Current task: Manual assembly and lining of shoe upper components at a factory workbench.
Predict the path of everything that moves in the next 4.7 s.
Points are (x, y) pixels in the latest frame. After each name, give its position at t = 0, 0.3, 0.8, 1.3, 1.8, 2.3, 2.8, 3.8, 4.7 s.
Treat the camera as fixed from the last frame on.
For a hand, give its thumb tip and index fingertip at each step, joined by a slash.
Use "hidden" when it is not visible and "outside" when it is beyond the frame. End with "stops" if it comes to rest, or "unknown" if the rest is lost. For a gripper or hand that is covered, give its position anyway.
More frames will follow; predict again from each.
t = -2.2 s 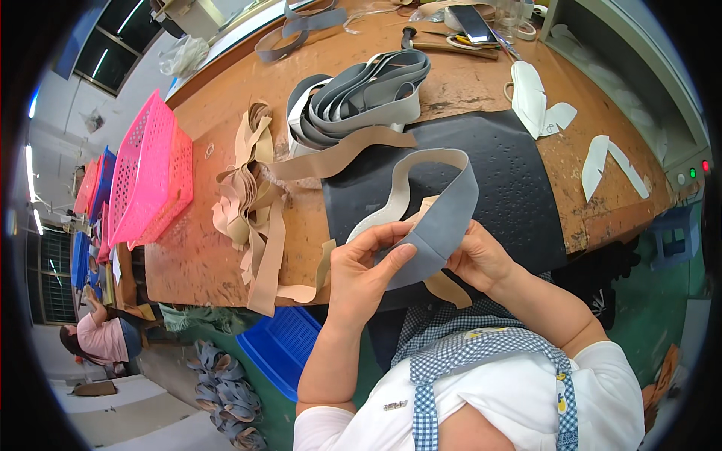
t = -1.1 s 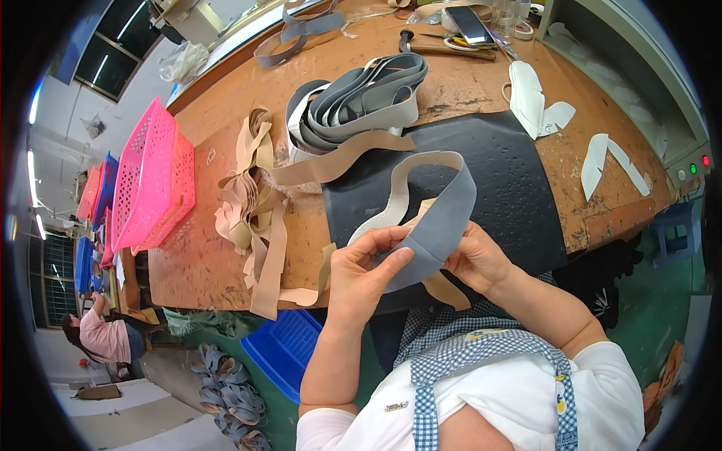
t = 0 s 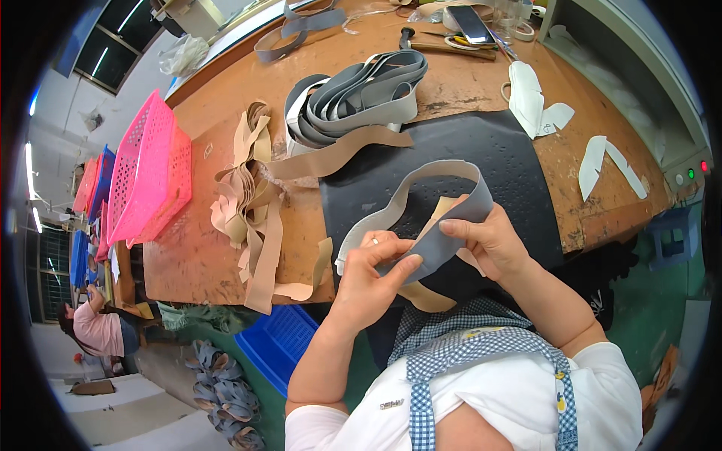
grey-blue shoe upper loop: (442, 240) (442, 241) (443, 184) (447, 222) (464, 201) (447, 226) (446, 223) (383, 174) (398, 234)
tan lining strip: (426, 297) (426, 296) (437, 146) (442, 200) (442, 202) (381, 212) (374, 216) (451, 208) (459, 194)
left hand: (416, 265)/(415, 251) (417, 265)/(417, 247) (395, 230)/(394, 211) (413, 250)/(416, 229) (432, 239)/(429, 222) (431, 238)/(430, 234) (437, 239)/(435, 235) (409, 254)/(410, 247) (393, 241)/(411, 220)
right hand: (446, 229)/(447, 211) (438, 226)/(439, 208) (462, 152)/(446, 130) (459, 196)/(453, 187) (445, 207)/(445, 196) (455, 206)/(452, 194) (451, 194)/(442, 190) (477, 171)/(480, 147) (451, 267)/(458, 258)

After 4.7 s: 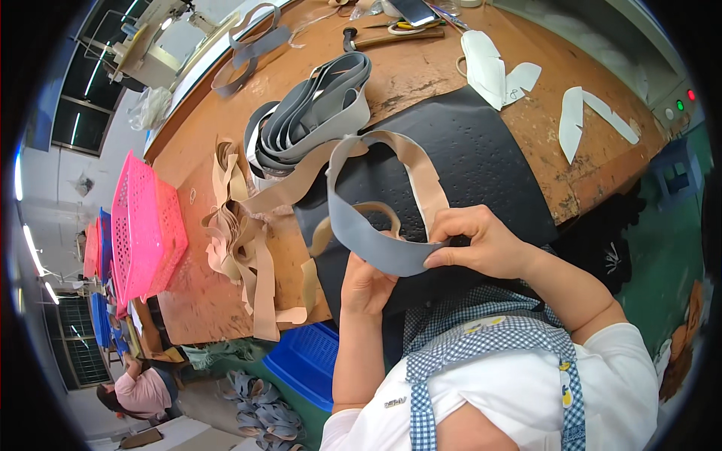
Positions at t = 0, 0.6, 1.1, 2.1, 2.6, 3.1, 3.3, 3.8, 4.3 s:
grey-blue shoe upper loop: (372, 246) (357, 239) (354, 251) (374, 248) (371, 251) (381, 256) (383, 255) (389, 263) (335, 234)
tan lining strip: (426, 192) (417, 193) (416, 196) (434, 192) (433, 188) (439, 193) (440, 194) (441, 196) (399, 242)
left hand: (369, 254)/(385, 227) (359, 257)/(364, 236) (383, 253)/(367, 237) (393, 255)/(386, 245) (386, 257)/(381, 247) (364, 252)/(360, 253) (376, 257)/(371, 257) (370, 253)/(367, 256) (311, 214)/(295, 212)
right hand: (432, 269)/(438, 257) (419, 269)/(429, 256) (419, 268)/(429, 256) (415, 255)/(423, 252) (409, 256)/(419, 252) (410, 264)/(420, 259) (406, 265)/(415, 260) (400, 260)/(405, 254) (392, 208)/(386, 196)

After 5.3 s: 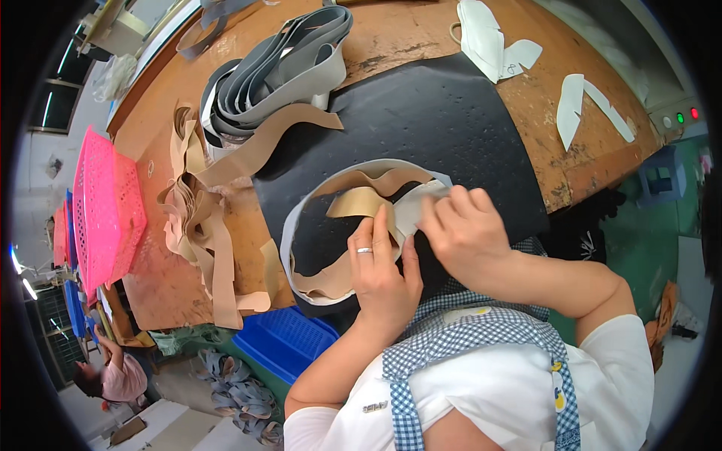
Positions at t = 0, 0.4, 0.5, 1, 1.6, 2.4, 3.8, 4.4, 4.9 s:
grey-blue shoe upper loop: (327, 186) (334, 218) (342, 235) (353, 236) (319, 219) (343, 242) (359, 228) (357, 221) (385, 227)
tan lining strip: (338, 274) (345, 252) (359, 258) (411, 245) (402, 249) (404, 255) (421, 224) (420, 219) (439, 218)
left hand: (404, 240)/(385, 209) (336, 260)/(318, 239) (349, 267)/(332, 245) (382, 262)/(368, 246) (387, 246)/(385, 222) (379, 256)/(379, 238) (378, 265)/(397, 222) (394, 264)/(404, 218) (384, 259)/(403, 216)
right hand: (434, 231)/(432, 206) (410, 241)/(394, 212) (404, 250)/(393, 214) (419, 226)/(412, 206) (406, 238)/(406, 228) (407, 230)/(406, 220) (433, 213)/(434, 207) (431, 213)/(436, 207) (462, 203)/(454, 193)

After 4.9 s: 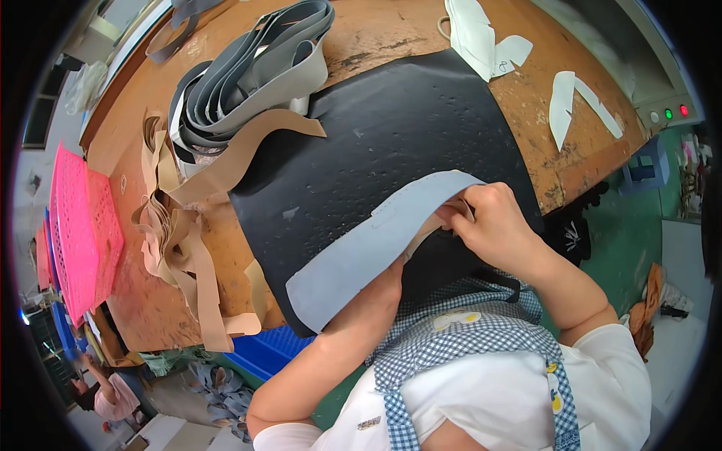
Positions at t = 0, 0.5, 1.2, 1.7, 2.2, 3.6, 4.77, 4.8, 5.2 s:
grey-blue shoe upper loop: (372, 240) (361, 229) (383, 221) (387, 211) (385, 198) (335, 96) (436, 171) (437, 169) (425, 150)
tan lining strip: (429, 228) (425, 217) (444, 205) (449, 199) (455, 197) (404, 191) (471, 207) (466, 199) (449, 190)
left hand: (373, 273)/(391, 228) (386, 263)/(407, 212) (398, 255)/(419, 210) (419, 250)/(435, 199) (427, 243)/(444, 193) (372, 262)/(384, 214) (407, 241)/(410, 222) (405, 234)/(407, 216) (408, 207)/(402, 214)
right hand: (452, 211)/(443, 201) (443, 208)/(441, 200) (459, 195)/(461, 193) (466, 189)/(471, 187) (471, 184)/(476, 185) (439, 158)/(428, 131) (474, 207)/(462, 189) (478, 201)/(465, 186) (445, 246)/(438, 210)

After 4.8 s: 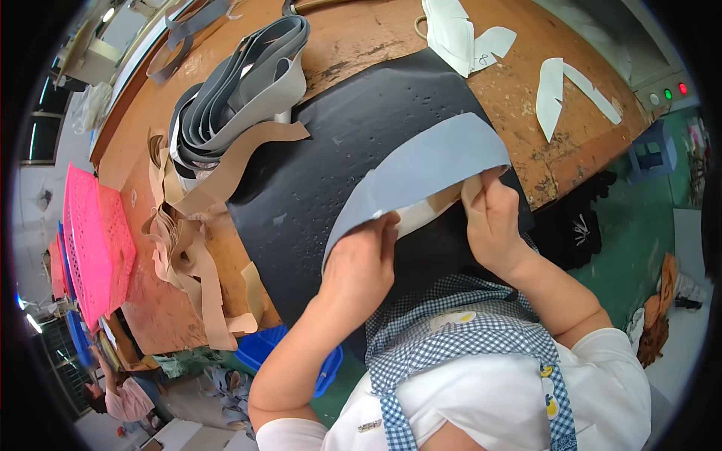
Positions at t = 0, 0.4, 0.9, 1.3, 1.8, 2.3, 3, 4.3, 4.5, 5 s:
grey-blue shoe upper loop: (417, 169) (406, 151) (405, 152) (388, 186) (364, 155) (373, 228) (357, 204) (343, 123) (355, 123) (358, 121)
tan lining strip: (449, 197) (431, 189) (436, 185) (384, 238) (404, 212) (368, 276) (360, 270) (392, 215) (396, 210) (396, 209)
left hand: (389, 234)/(391, 217) (390, 208)/(387, 215) (388, 213)/(380, 222) (369, 245)/(367, 255) (371, 243)/(366, 259) (351, 276)/(353, 276) (348, 285)/(345, 287) (356, 296)/(355, 279) (361, 295)/(360, 277) (365, 294)/(364, 281)
right hand: (461, 199)/(447, 184) (431, 245)/(420, 209) (413, 260)/(407, 211) (413, 263)/(404, 219) (399, 283)/(381, 244) (402, 290)/(386, 255) (390, 300)/(368, 259) (402, 277)/(381, 259) stops

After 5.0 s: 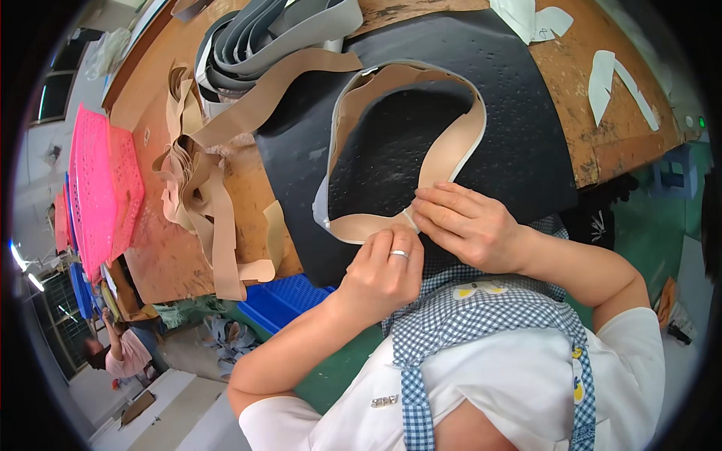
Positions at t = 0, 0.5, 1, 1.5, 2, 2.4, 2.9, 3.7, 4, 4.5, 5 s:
grey-blue shoe upper loop: (415, 63) (418, 106) (421, 91) (421, 91) (423, 93) (424, 91) (422, 91) (416, 87) (401, 84) (394, 92) (394, 94)
tan lining strip: (444, 160) (438, 168) (439, 165) (438, 166) (440, 165) (441, 164) (441, 163) (439, 173) stops
left hand: (399, 249)/(401, 234) (391, 231)/(372, 210) (388, 246)/(393, 222) (391, 247)/(399, 223) (394, 244)/(401, 221) (392, 244)/(402, 224) (391, 246)/(403, 227) (372, 240)/(376, 224) (366, 241)/(371, 228) (363, 234)/(366, 224) (360, 231)/(364, 221)
right hand: (439, 232)/(423, 215) (438, 236)/(420, 217) (437, 238)/(420, 218) (436, 238)/(419, 218) (436, 238)/(421, 220) (436, 233)/(421, 217) (432, 232)/(419, 215) (401, 248)/(395, 230) (397, 242)/(390, 229) (395, 233)/(391, 223) (396, 226)/(392, 214)

